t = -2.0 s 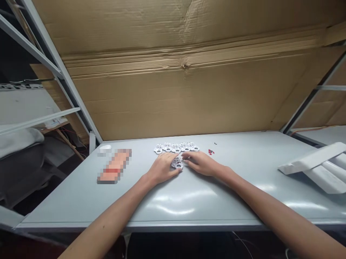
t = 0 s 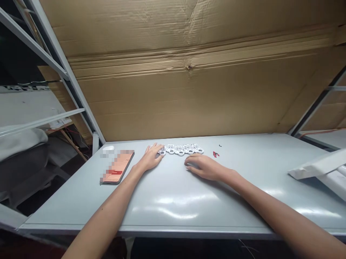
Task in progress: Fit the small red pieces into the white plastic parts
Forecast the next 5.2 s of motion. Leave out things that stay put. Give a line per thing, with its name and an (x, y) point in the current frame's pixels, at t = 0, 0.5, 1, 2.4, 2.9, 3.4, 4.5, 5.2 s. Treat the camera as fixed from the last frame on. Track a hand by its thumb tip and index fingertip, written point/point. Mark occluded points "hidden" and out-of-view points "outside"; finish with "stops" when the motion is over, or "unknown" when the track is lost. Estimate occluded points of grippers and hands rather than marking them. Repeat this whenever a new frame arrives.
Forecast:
white plastic part: (162, 151) (167, 153) (182, 168) stops
left hand: (163, 155)/(166, 147) (169, 159)/(173, 148) (184, 176)/(184, 159) (185, 176)/(183, 163) (185, 176)/(183, 163) (178, 162)/(180, 158) (181, 172)/(182, 162) (182, 172)/(181, 162)
right hand: (188, 168)/(185, 169) (202, 149)/(197, 149) (215, 154)/(216, 157) (195, 156)/(194, 151) (193, 154)/(191, 152) (191, 153)/(190, 155) (189, 151)/(191, 157) (188, 156)/(186, 158)

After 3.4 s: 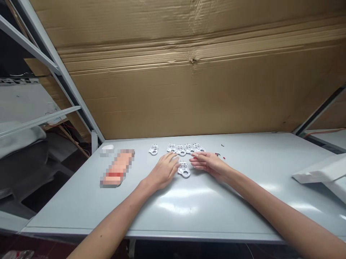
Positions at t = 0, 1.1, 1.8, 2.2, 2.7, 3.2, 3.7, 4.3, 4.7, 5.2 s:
white plastic part: (184, 170) (184, 168) (185, 168) (185, 168) (185, 168) (185, 169) (183, 168) (165, 155) (161, 150) hidden
left hand: (179, 164)/(181, 159) (182, 174)/(183, 163) (183, 173)/(183, 163) (183, 173)/(183, 163) (183, 173)/(184, 163) (184, 174)/(185, 164) (186, 178)/(185, 166) (169, 161)/(165, 150) (165, 157)/(162, 148) (165, 154)/(163, 144)
right hand: (192, 155)/(192, 157) (191, 153)/(192, 158) (190, 158)/(188, 160) (189, 162)/(185, 159) (189, 164)/(184, 167) (188, 168)/(183, 172) (190, 172)/(182, 172) (190, 169)/(182, 163) (191, 168)/(185, 169) (190, 168)/(186, 169)

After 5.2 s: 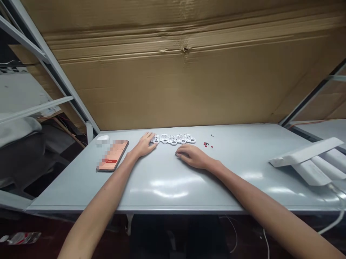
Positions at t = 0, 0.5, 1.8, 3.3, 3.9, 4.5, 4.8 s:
white plastic part: (164, 139) (164, 139) (164, 149) (173, 156) stops
small red piece: hidden hidden (203, 142) (182, 144) (179, 149) hidden hidden
left hand: (157, 143)/(155, 134) (157, 142)/(155, 133) (167, 152)/(170, 146) (173, 162)/(174, 153) stops
right hand: (178, 155)/(175, 157) (178, 157)/(174, 158) (205, 143)/(203, 144) (183, 144)/(179, 143) (182, 151)/(177, 151) (180, 155)/(175, 158) (181, 155)/(173, 156)

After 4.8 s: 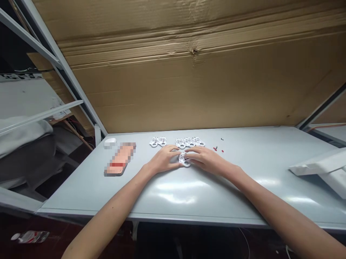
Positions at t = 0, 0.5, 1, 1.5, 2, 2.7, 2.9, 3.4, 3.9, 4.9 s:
white plastic part: (184, 159) (183, 160) (179, 159) (174, 156) (174, 152) (171, 145) (171, 141) stops
left hand: (184, 164)/(186, 157) (186, 168)/(185, 157) (182, 165)/(182, 156) (177, 163)/(174, 155) (176, 158)/(176, 147) (174, 151)/(172, 142) (174, 146)/(172, 137) (173, 145)/(172, 138) (173, 145)/(172, 138) (182, 158)/(186, 154)

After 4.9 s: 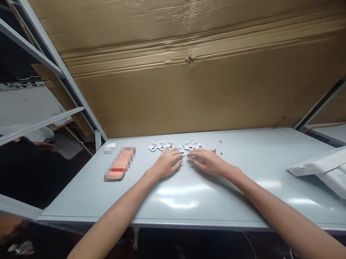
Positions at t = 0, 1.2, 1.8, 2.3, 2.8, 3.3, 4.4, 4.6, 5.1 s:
white plastic part: (181, 150) (183, 161) (183, 160) (182, 161) (181, 161) (182, 161) (182, 161) (182, 161) (185, 164)
small red piece: hidden hidden (211, 152) (193, 148) (191, 150) (190, 152) (191, 151) (191, 152) (190, 155)
left hand: (181, 162)/(186, 158) (184, 165)/(186, 158) (186, 166)/(184, 156) stops
right hand: (191, 160)/(185, 160) (213, 146)/(211, 151) (213, 152)/(211, 153) (194, 146)/(192, 146) (192, 150)/(190, 151) (190, 152)/(189, 153) (191, 150)/(191, 150) (190, 152)/(190, 154) (192, 156)/(188, 159)

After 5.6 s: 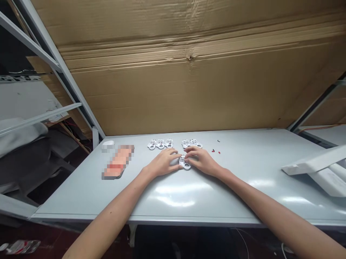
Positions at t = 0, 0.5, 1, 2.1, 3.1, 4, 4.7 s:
white plastic part: (184, 163) (184, 162) (181, 162) (178, 144) stops
white plastic part: (187, 143) (187, 143) (187, 143) (187, 143) (184, 145) (184, 159) (184, 159)
left hand: (183, 167)/(183, 160) (183, 167)/(182, 160) (186, 169)/(183, 162) (181, 149)/(179, 144) (181, 149)/(184, 142) (180, 162)/(182, 156) (180, 162)/(181, 155)
right hand: (186, 159)/(183, 162) (189, 162)/(183, 166) (189, 166)/(180, 167) (188, 162)/(183, 161) (191, 165)/(184, 161) (215, 147)/(214, 148) (211, 149)/(209, 152)

